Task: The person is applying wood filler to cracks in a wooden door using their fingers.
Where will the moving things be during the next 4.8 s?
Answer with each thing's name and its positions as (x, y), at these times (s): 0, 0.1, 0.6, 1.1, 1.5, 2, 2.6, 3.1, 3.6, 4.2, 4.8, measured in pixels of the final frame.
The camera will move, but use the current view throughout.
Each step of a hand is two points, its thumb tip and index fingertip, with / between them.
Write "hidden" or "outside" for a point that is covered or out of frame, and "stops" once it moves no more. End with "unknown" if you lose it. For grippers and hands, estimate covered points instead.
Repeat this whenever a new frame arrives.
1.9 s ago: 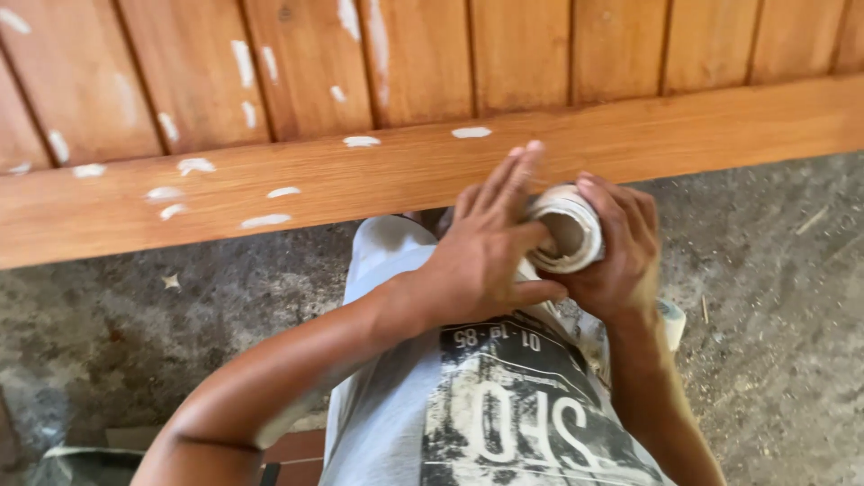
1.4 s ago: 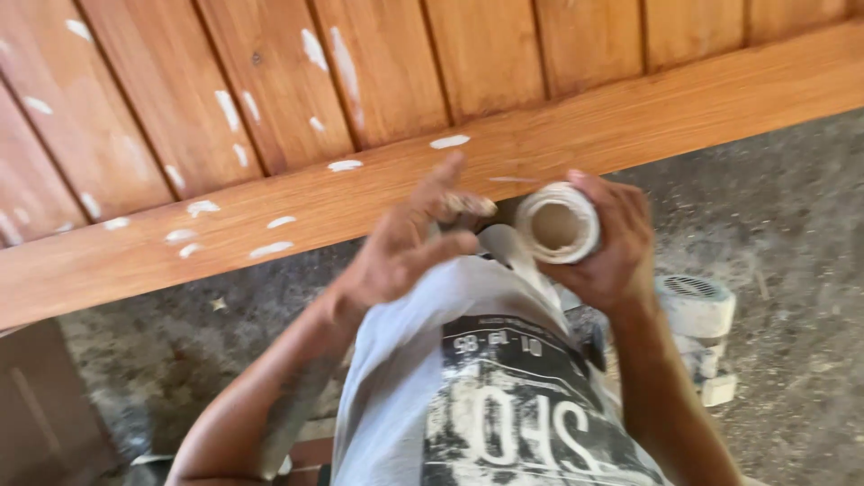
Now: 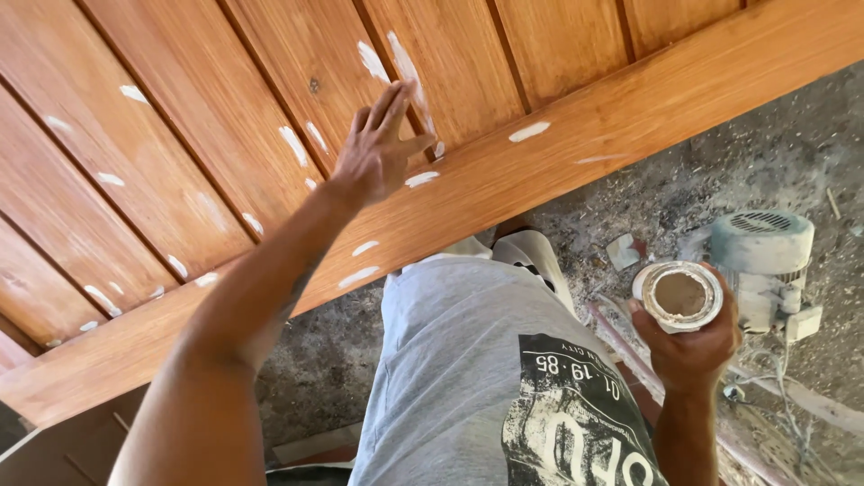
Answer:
small can of wood filler: (678, 296) (672, 294) (654, 256) (719, 297) (753, 310) (775, 295) (765, 300) (766, 295) (793, 262) (804, 249) (708, 264)
left hand: (415, 164)/(439, 150) (433, 169)/(450, 145) (631, 322)/(642, 254) (745, 356)/(730, 301) (790, 372)/(748, 323) (792, 402)/(778, 319) (820, 373)/(747, 307) (788, 371)/(755, 296) (574, 298)/(599, 258) (347, 117)/(341, 80) (344, 131)/(364, 92)
right hand: (635, 301)/(697, 272) (632, 299)/(694, 268) (606, 271)/(672, 208) (684, 293)/(745, 248) (714, 317)/(779, 262) (706, 315)/(808, 248) (741, 300)/(795, 253) (715, 311)/(811, 244) (731, 290)/(808, 220) (744, 271)/(822, 226) (660, 274)/(727, 235)

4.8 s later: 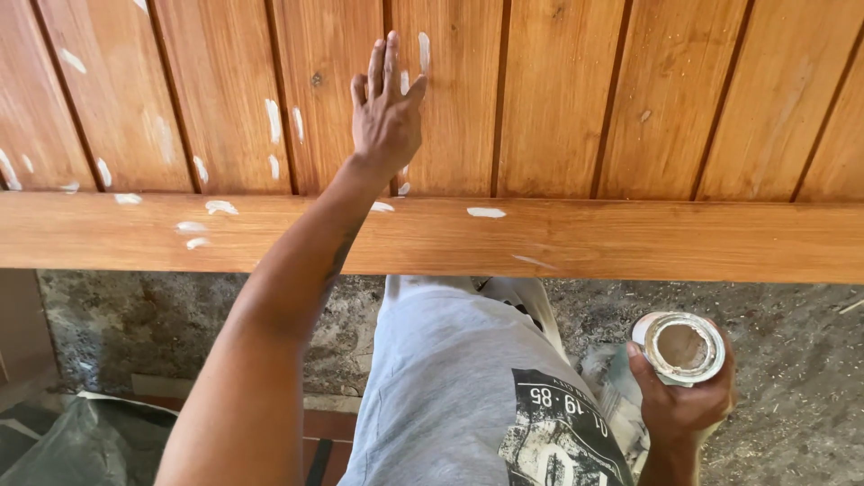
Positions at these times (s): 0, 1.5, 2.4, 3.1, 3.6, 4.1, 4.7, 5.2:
small can of wood filler: (678, 347) (607, 281) (600, 276) (615, 281) (619, 301) (622, 297) (610, 291) (604, 286)
left hand: (390, 104)/(423, 77) (600, 349)/(606, 293) (606, 331)/(599, 288) (435, 153)/(452, 149) (413, 111)/(430, 83) (415, 125)/(435, 100) (476, 218)/(485, 184) (609, 331)/(602, 288)
right hand: (635, 342)/(701, 327) (562, 294)/(628, 249) (576, 284)/(627, 241) (570, 294)/(636, 249) (573, 306)/(635, 271) (575, 307)/(640, 273) (567, 305)/(628, 266) (576, 292)/(627, 251)

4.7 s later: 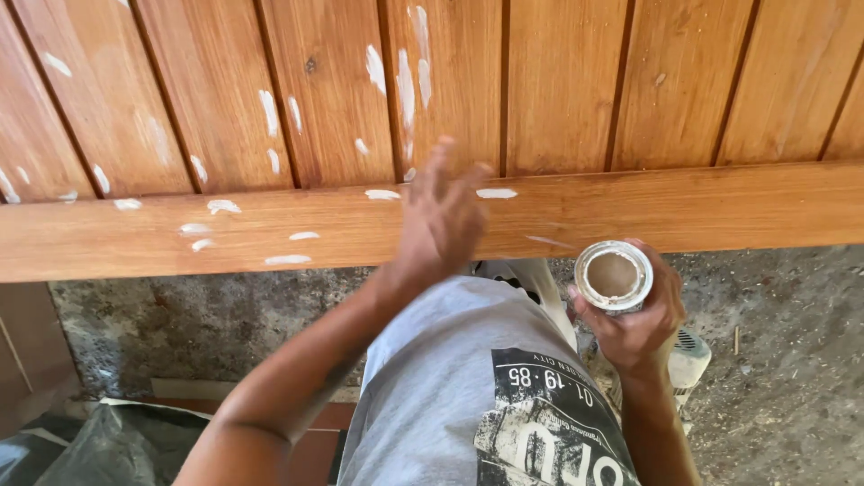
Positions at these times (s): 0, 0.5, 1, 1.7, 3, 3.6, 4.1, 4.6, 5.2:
small can of wood filler: (613, 277) (606, 271) (622, 267) (654, 272) (647, 264) (647, 267) (644, 266) (643, 263) (665, 246)
left hand: (473, 207)/(480, 171) (613, 318)/(604, 273) (648, 312)/(633, 274) (681, 313)/(662, 279) (680, 296)/(647, 263) (682, 309)/(652, 276) (686, 308)/(643, 272) (685, 306)/(641, 269) (618, 246)/(580, 212)
right hand: (569, 292)/(631, 250) (578, 279)/(629, 235) (609, 276)/(648, 229) (648, 285)/(675, 233) (635, 276)/(662, 230) (643, 273)/(659, 229) (636, 277)/(660, 229) (637, 271)/(660, 228) (641, 273)/(687, 209)

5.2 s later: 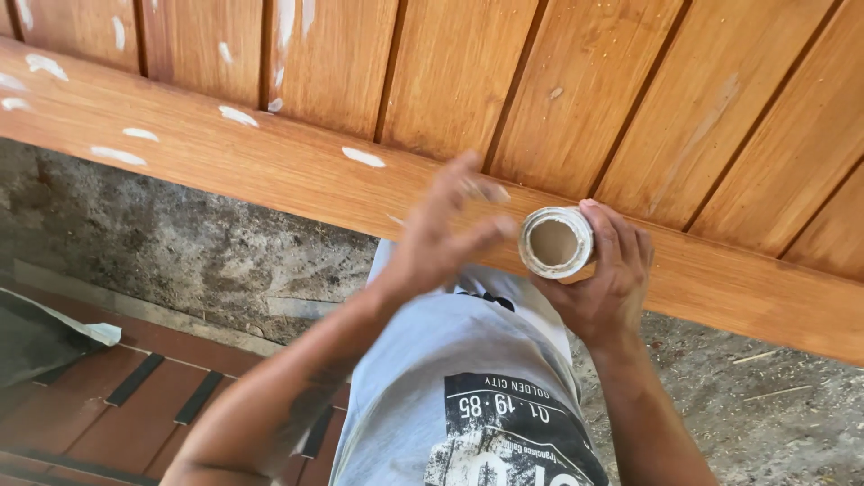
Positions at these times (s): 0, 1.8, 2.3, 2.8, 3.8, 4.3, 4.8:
small can of wood filler: (556, 242) (618, 263) (619, 265) (618, 262) (613, 262) (616, 266) (612, 269)
left hand: (506, 223)/(485, 182) outside outside outside outside outside outside
right hand: (526, 264)/(587, 208) (583, 277)/(652, 234) (584, 277)/(651, 239) (582, 274)/(649, 234) (581, 276)/(648, 235) stops

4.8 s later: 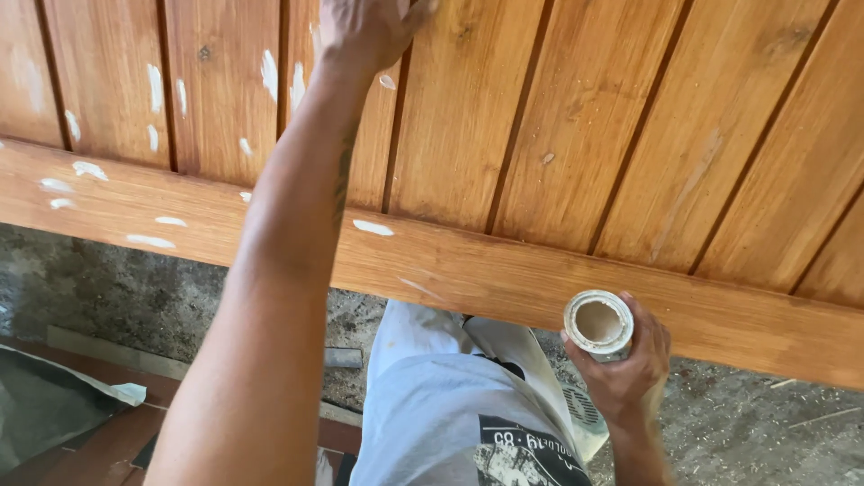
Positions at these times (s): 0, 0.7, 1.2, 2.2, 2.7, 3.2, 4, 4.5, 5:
small can of wood filler: (598, 325) (579, 303) (568, 322) (580, 306) (594, 308) (600, 304) (589, 306) (552, 327) (530, 375)
left hand: (433, 21)/outside (581, 387)/(585, 322) (575, 381)/(554, 343) (408, 108)/(374, 47) (420, 59)/outside (424, 44)/outside (419, 159)/(395, 105) (559, 385)/(552, 338) (532, 412)/(526, 375)
right hand: (567, 337)/(626, 296) (549, 301)/(608, 271) (543, 323)/(589, 286) (545, 324)/(602, 274) (560, 321)/(616, 275) (566, 318)/(623, 275) (557, 316)/(612, 272) (523, 342)/(564, 295) (520, 372)/(544, 338)

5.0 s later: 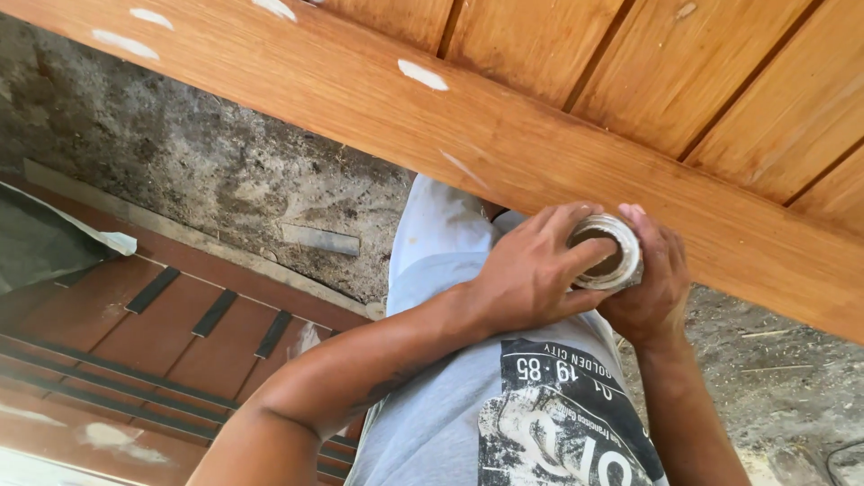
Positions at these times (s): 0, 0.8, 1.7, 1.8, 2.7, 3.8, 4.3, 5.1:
small can of wood filler: (606, 254) (417, 277) (360, 296) (363, 290) (413, 310) (613, 269) (623, 253) (625, 249)
left hand: (603, 294)/(610, 247) (430, 306)/(409, 272) (372, 323)/(344, 291) (375, 316)/(346, 287) (426, 335)/(406, 308) (608, 322)/(608, 295) (617, 311)/(608, 274) (604, 296)/(604, 282)
right hand: (584, 255)/(636, 211) (652, 176)/(742, 174) (792, 207)/(850, 218) (851, 327)/(855, 380) (686, 179)/(785, 194) (582, 271)/(639, 233) (587, 254)/(656, 219) (591, 244)/(656, 217)

